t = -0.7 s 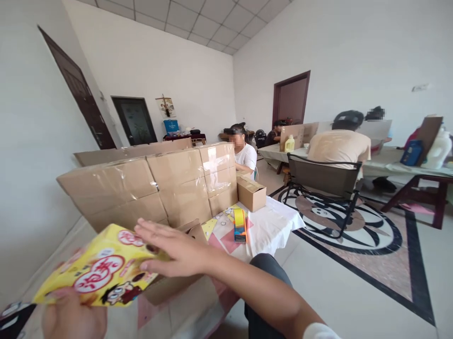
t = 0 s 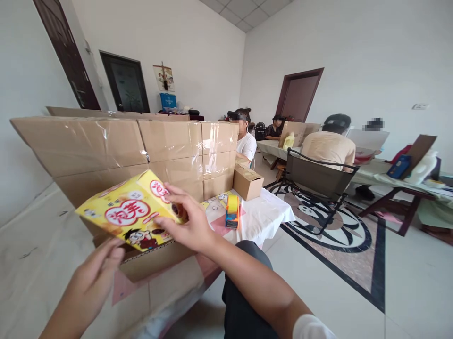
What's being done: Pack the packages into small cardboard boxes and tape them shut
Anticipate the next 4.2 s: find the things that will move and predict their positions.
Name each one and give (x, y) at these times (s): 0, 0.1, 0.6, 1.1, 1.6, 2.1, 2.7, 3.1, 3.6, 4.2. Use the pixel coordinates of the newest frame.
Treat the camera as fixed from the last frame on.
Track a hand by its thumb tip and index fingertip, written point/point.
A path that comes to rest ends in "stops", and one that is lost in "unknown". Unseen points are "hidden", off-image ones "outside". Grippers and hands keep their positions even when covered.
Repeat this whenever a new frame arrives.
small brown cardboard box: (152, 256) (154, 251) (149, 247) (151, 242) (154, 238) (152, 240) (152, 240) (153, 242) (155, 241) (157, 238)
yellow snack package: (133, 212) (146, 205) (150, 227) (144, 239) (151, 237) (153, 238) (161, 235) (164, 232) (166, 228) (166, 229)
right hand: (152, 224)/(160, 201) (163, 213)/(171, 193) (170, 224)/(152, 213) (158, 236)/(147, 242) (176, 226)/(168, 222) (179, 219)/(168, 215) (193, 209)/(178, 204) (195, 208)/(180, 202) (190, 210)/(182, 202) (191, 206)/(183, 191)

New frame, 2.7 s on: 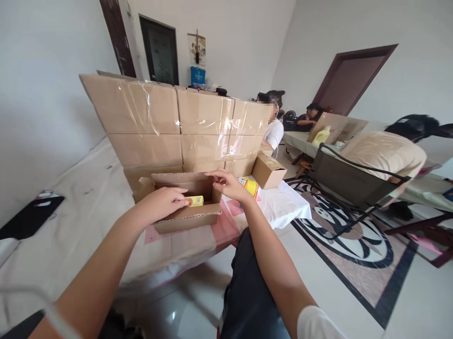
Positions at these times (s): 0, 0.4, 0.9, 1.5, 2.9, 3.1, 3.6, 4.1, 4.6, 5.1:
small brown cardboard box: (183, 202) (183, 203) (185, 204) (186, 202) (180, 209) (181, 207) (186, 203) (192, 203) (200, 203) (234, 199)
orange and blue tape dispenser with yellow roll: (251, 189) (251, 189) (251, 189) (251, 189) (251, 189) (251, 189) (246, 196) (245, 197) (240, 190) (245, 181)
left hand: (188, 201)/(190, 200) (190, 201)/(194, 198) (192, 198)/(195, 200) (193, 193)/(192, 185) (157, 214)/(163, 196) (158, 202)/(155, 191) (175, 208)/(175, 200) (181, 209)/(179, 193) (190, 210)/(182, 196) (229, 191)/(225, 193)
right hand: (216, 185)/(203, 177) (217, 185)/(205, 176) (213, 185)/(206, 176) (214, 182)/(209, 166) (214, 185)/(211, 167) (215, 184)/(208, 175) (241, 179)/(249, 168) (240, 193)/(241, 188) (234, 182)/(235, 184) (251, 167)/(235, 178)

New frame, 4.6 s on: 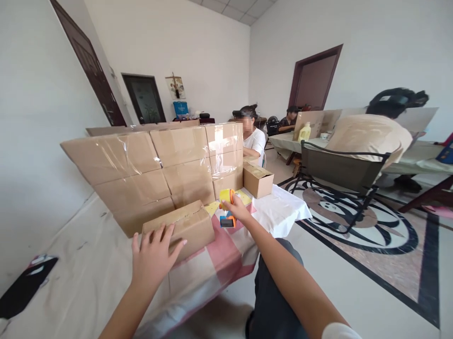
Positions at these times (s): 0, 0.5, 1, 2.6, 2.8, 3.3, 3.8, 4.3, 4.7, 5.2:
small brown cardboard box: (180, 233) (197, 224) (197, 224) (197, 224) (197, 224) (197, 224) (197, 224) (197, 224) (157, 243) (171, 240)
orange and blue tape dispenser with yellow roll: (227, 207) (220, 201) (236, 188) (244, 203) stops
strip of clear tape: hidden hidden hidden (207, 196) (202, 201) (206, 208) (192, 223) (193, 213) (186, 207) (176, 215)
left hand: (181, 240)/(172, 227) (211, 213)/(211, 214) (229, 202)/(230, 210) (176, 207)/(180, 210) (196, 205)/(198, 212) (202, 216)/(203, 225) (193, 228)/(194, 237) (193, 233)/(188, 226) (170, 226)/(167, 214) (189, 241)/(171, 215)
right hand: (221, 201)/(224, 202) (225, 185)/(216, 198) (243, 180)/(238, 194) (241, 190)/(246, 192) (236, 189)/(235, 196) (211, 194)/(212, 198) (193, 211)/(192, 227) (193, 208)/(197, 214) (186, 201)/(191, 205) (176, 212)/(180, 215)

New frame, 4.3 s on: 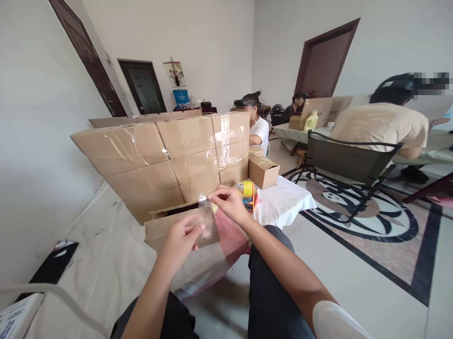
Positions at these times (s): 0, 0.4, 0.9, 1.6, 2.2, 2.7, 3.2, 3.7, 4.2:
small brown cardboard box: (180, 226) (192, 224) (185, 228) (187, 229) (186, 229) (187, 222) (262, 173) (279, 188) (276, 189)
strip of clear tape: (204, 203) (198, 197) (186, 205) (195, 210) (199, 211) hidden hidden hidden hidden
left hand: (205, 222)/(198, 215) (181, 215)/(177, 204) (200, 229)/(181, 205) (202, 228)/(194, 208) (204, 227)/(201, 215) (208, 227)/(212, 213) (233, 230)/(240, 212) (237, 234)/(240, 213) (192, 228)/(193, 214)
right hand: (204, 198)/(208, 204) (198, 192)/(202, 195) (187, 202)/(191, 204) (197, 205)/(198, 207) (197, 206)/(203, 198) unknown

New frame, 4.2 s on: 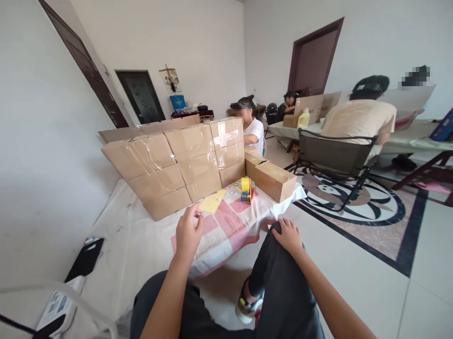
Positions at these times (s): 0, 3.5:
left hand: (201, 214)/(201, 204) (97, 202)/(81, 194)
right hand: (274, 230)/(277, 221) (161, 224)/(159, 223)

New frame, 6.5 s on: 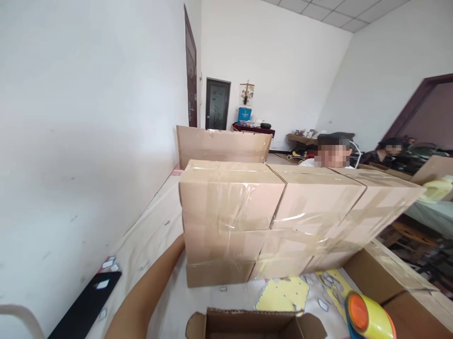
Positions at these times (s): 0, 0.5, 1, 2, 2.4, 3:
purple tissue pack: hidden (122, 281) outside (262, 334) (249, 329) outside

